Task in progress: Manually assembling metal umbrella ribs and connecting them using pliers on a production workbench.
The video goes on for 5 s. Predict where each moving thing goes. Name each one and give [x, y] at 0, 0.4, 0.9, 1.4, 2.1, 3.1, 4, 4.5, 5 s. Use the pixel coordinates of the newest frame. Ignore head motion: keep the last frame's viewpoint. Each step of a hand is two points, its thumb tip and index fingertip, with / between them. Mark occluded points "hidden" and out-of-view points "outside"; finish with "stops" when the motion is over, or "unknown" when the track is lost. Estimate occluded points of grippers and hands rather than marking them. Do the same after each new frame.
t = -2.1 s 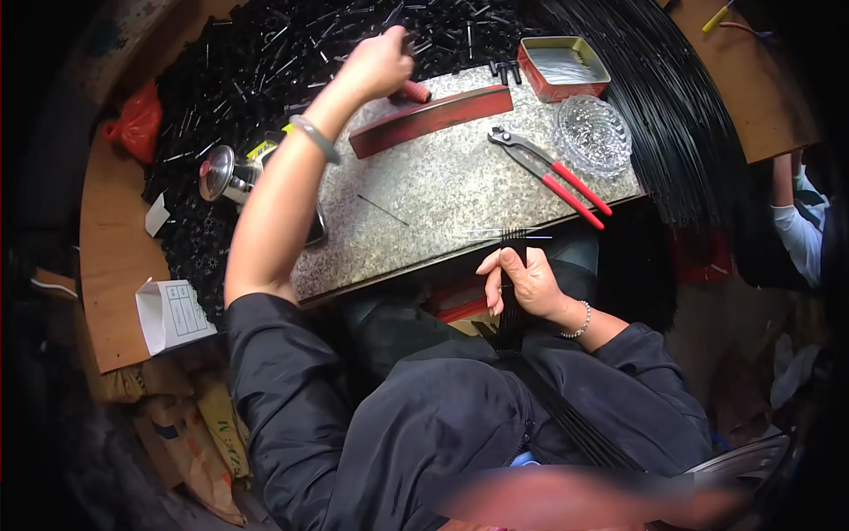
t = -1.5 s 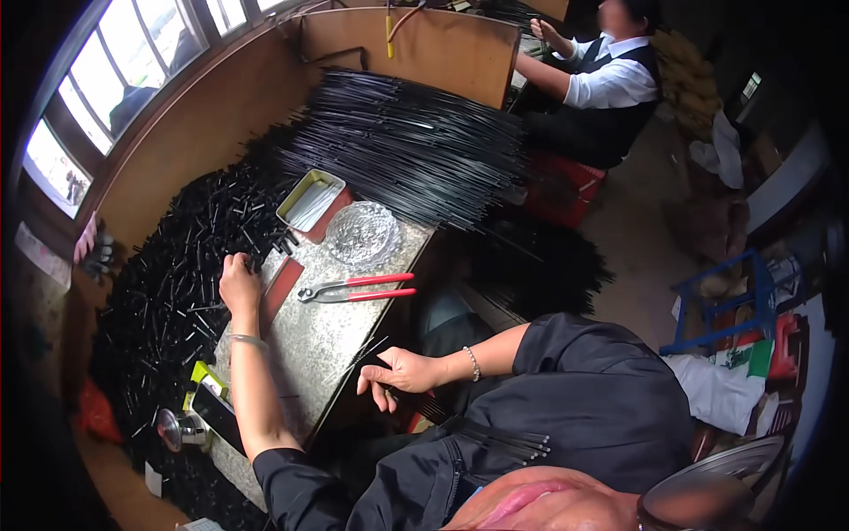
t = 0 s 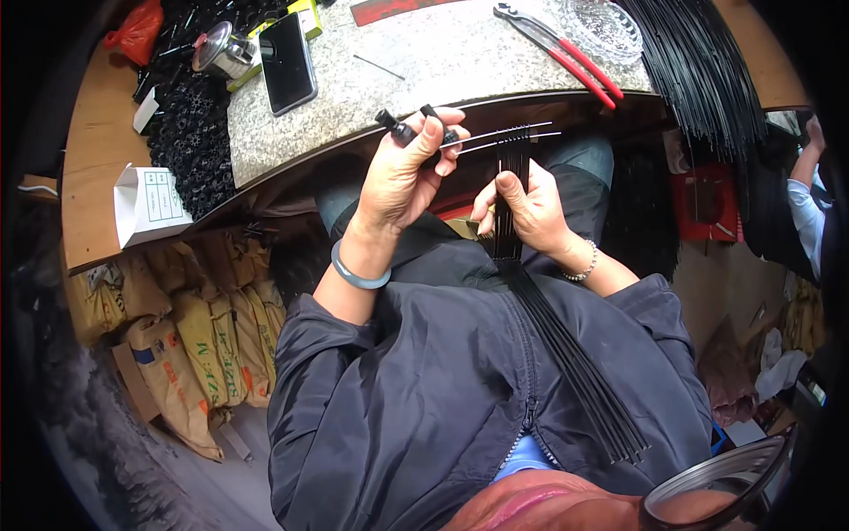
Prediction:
black plastic umbrella runner: [402, 133] [407, 129] [417, 132] [414, 131] [413, 160] [420, 157] [436, 141] [419, 138] [414, 137]
small black plastic sleeve: [435, 121] [453, 118] [463, 122] [463, 121] [476, 125] [465, 131] [479, 127] [461, 122] [458, 122]
left hand: [427, 120]/[458, 114] [445, 113]/[466, 105] [462, 120]/[478, 127] [461, 123]/[468, 125] [436, 153]/[468, 123] [474, 154]/[473, 131] [478, 151]/[477, 144] [464, 146]/[465, 140] [457, 139]/[459, 134]
right hand: [504, 174]/[493, 177] [497, 176]/[480, 179] [492, 173]/[471, 172] [490, 173]/[473, 174] [495, 177]/[470, 165] [500, 173]/[471, 183] [513, 159]/[472, 191] [496, 145]/[452, 197] [498, 148]/[459, 203]

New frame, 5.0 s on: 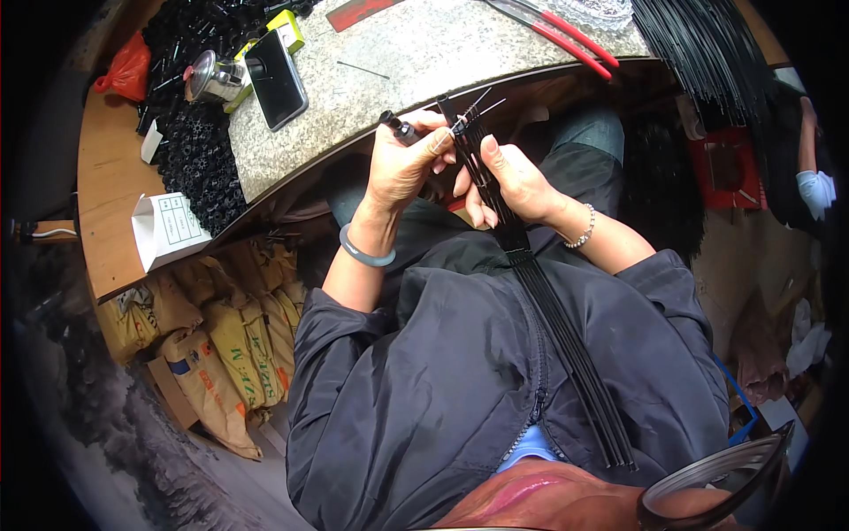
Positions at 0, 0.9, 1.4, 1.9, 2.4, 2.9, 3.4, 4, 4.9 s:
bundle of black umbrella ribs: [525, 271] [525, 266] [524, 262] [523, 261] [525, 258] [525, 256] [525, 256] [522, 259] [475, 104]
black plastic umbrella runner: [405, 133] [421, 73] [440, 81] [445, 78] [443, 80] [446, 80] [447, 79] [472, 82] [431, 20]
left hand: [448, 129]/[451, 123] [403, 61]/[451, 63] [432, 74]/[456, 66] [436, 76]/[464, 67] [450, 97]/[472, 92] [458, 98]/[474, 91] [458, 97]/[474, 90] [493, 137]/[492, 91] [403, 60]/[456, 44]
right hand: [490, 133]/[461, 192] [489, 134]/[481, 193] stops

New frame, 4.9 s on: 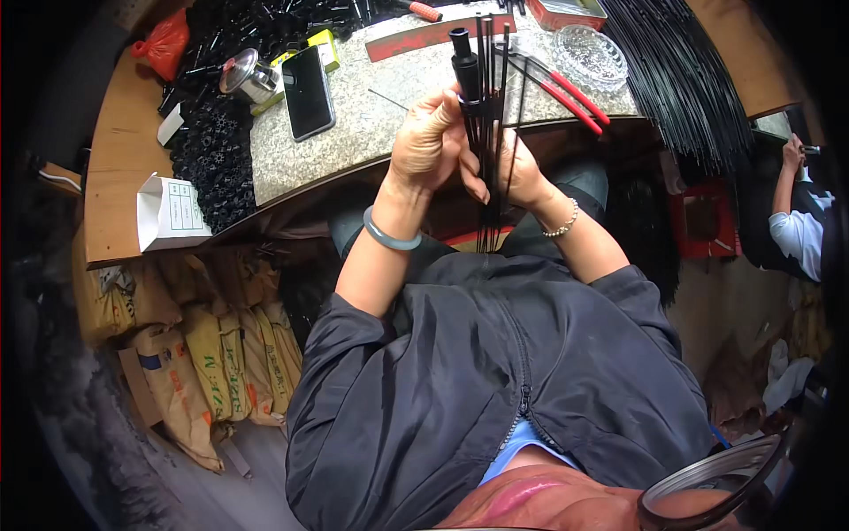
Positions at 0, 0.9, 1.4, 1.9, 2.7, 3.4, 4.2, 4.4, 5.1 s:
bundle of black umbrella ribs: [490, 146] [458, 155] [461, 157] [462, 160] [461, 165] [457, 164] [424, 143] [419, 140] [428, 149]
black plastic umbrella runner: [466, 69] [464, 80] [462, 79] [462, 82] [447, 86] [445, 93] [400, 92] [397, 90] [406, 96]
left hand: [438, 99]/[480, 93] [465, 118]/[460, 97] [463, 117]/[458, 96] [472, 122]/[460, 94] [464, 120]/[452, 93] [451, 134]/[446, 98] [475, 135]/[477, 121] [467, 108]/[478, 99] [463, 112]/[469, 104]
right hand: [483, 127]/[480, 169] [480, 145]/[474, 136] [481, 132]/[473, 129] [477, 135]/[467, 125] [472, 148]/[468, 137] [471, 136]/[461, 134] [430, 195]/[439, 176] [452, 203]/[473, 119] [474, 152]/[483, 152]

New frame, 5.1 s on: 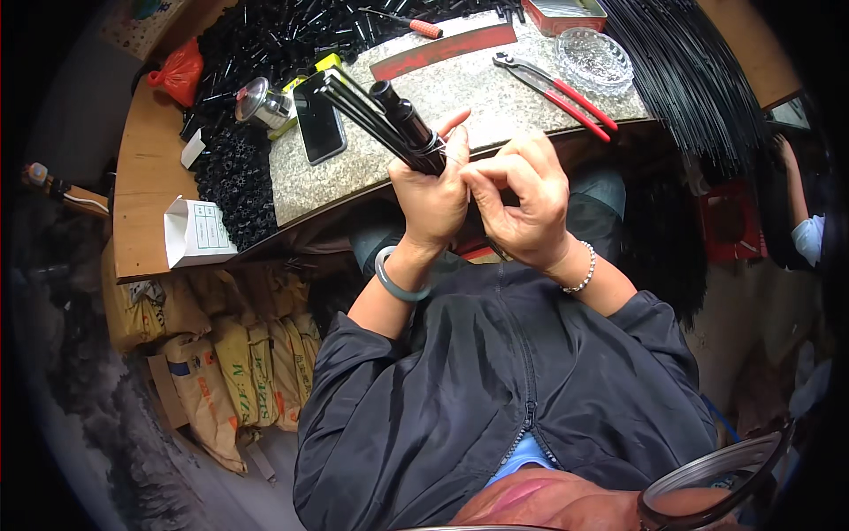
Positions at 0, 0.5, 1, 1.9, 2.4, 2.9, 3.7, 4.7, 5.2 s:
bundle of black umbrella ribs: [430, 170] [370, 168] [374, 168] [412, 157] [408, 172] [420, 179] [423, 177] [425, 171] [441, 186]
black plastic umbrella runner: [405, 119] [346, 146] [351, 155] [393, 109] [385, 123] [401, 127] [407, 126] [414, 119] [435, 142]
red-handled pliers: [554, 92] [554, 83] [551, 93] [523, 155] [519, 198] [526, 230] [526, 198] [550, 103] [498, 107]
left hand: [461, 131]/[467, 123] [432, 143]/[415, 113] [410, 142]/[408, 116] [450, 126]/[450, 107] [456, 143]/[460, 118] [467, 151]/[464, 122] [465, 153]/[468, 129] [477, 139]/[475, 118] [481, 171]/[490, 156]
right hand: [472, 172]/[479, 171] [564, 121]/[579, 115] [579, 113]/[576, 121] [555, 185]/[555, 161] [549, 237]/[544, 173] [567, 309]/[539, 273] [561, 222]/[533, 194] [473, 171]/[491, 120] [468, 184]/[466, 160]

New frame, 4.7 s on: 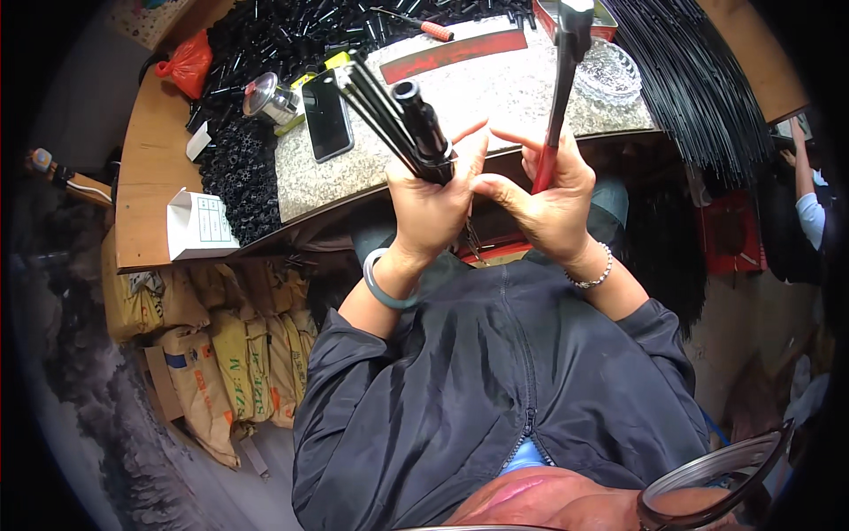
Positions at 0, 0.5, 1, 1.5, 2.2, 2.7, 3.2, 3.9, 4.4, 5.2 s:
bundle of black umbrella ribs: [430, 175] [446, 191] [407, 175] [414, 171] [424, 182] [433, 187] [434, 185] [421, 180] [430, 179] [463, 187]
black plastic umbrella runner: [421, 123] [441, 147] [390, 128] [409, 121] [417, 133] [432, 136] [433, 136] [410, 139] [424, 136] [466, 146]
red-handled pliers: [557, 113] [505, 115] [542, 139] [543, 158] [535, 197] [533, 235] [528, 204] [565, 50] [569, 51] [552, 202]
left hand: [483, 146]/[481, 124] [486, 177]/[495, 163] [450, 147]/[459, 133] [449, 140]/[459, 119] [471, 156]/[465, 128] [479, 157]/[477, 128] [478, 155]/[477, 131] [465, 144]/[467, 124] [472, 144]/[476, 124] [508, 158]/[513, 137]
right hand: [478, 178]/[498, 127] [473, 191]/[472, 167] [509, 207]/[520, 181] [580, 186]/[586, 160] [558, 230]/[564, 185] [571, 327]/[535, 285] [551, 232]/[531, 229] [581, 63]/[585, 52] [590, 61]/[587, 49] [541, 137]/[552, 128]

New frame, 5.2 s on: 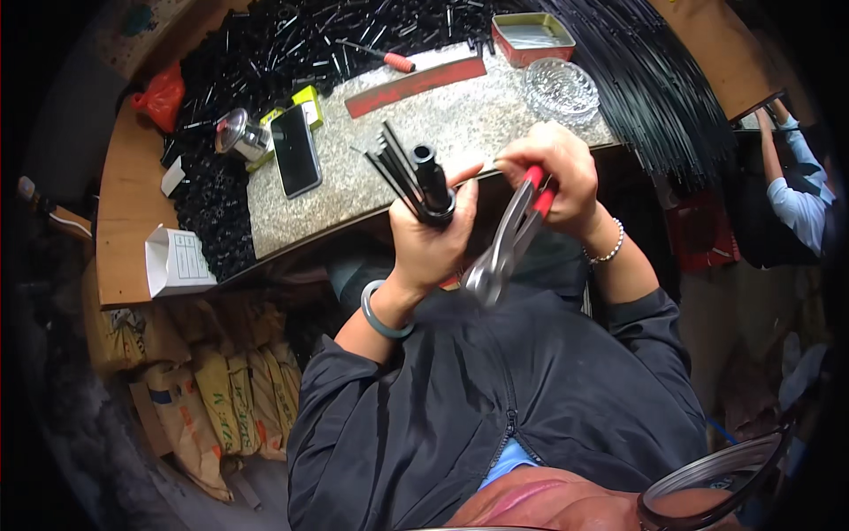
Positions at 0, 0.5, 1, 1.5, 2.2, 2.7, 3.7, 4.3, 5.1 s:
bundle of black umbrella ribs: [430, 219] [426, 234] [416, 181] [416, 172] [414, 181] [441, 200] [410, 218] [408, 225] [415, 223]
black plastic umbrella runner: [431, 179] [430, 197] [419, 140] [418, 136] [411, 145] [448, 157] [407, 181] stops
red-handled pliers: [515, 228] [498, 241] [457, 174] [454, 100] [587, 52] [486, 211] [465, 285] stops
left hand: [471, 188]/[475, 168] [464, 200]/[466, 185] [456, 168]/[460, 157] [450, 151]/[455, 142] [453, 154]/[460, 142] [485, 171]/[488, 153] [463, 195]/[462, 181] [458, 193]/[459, 169] [463, 205]/[458, 167]
right hand: [502, 167]/[511, 158] [468, 193]/[470, 175] [467, 151]/[456, 134] [446, 132]/[449, 134] [565, 71]/[568, 76] [493, 157]/[495, 143] [438, 216]/[450, 196] [433, 217]/[446, 200] [431, 213]/[449, 196]

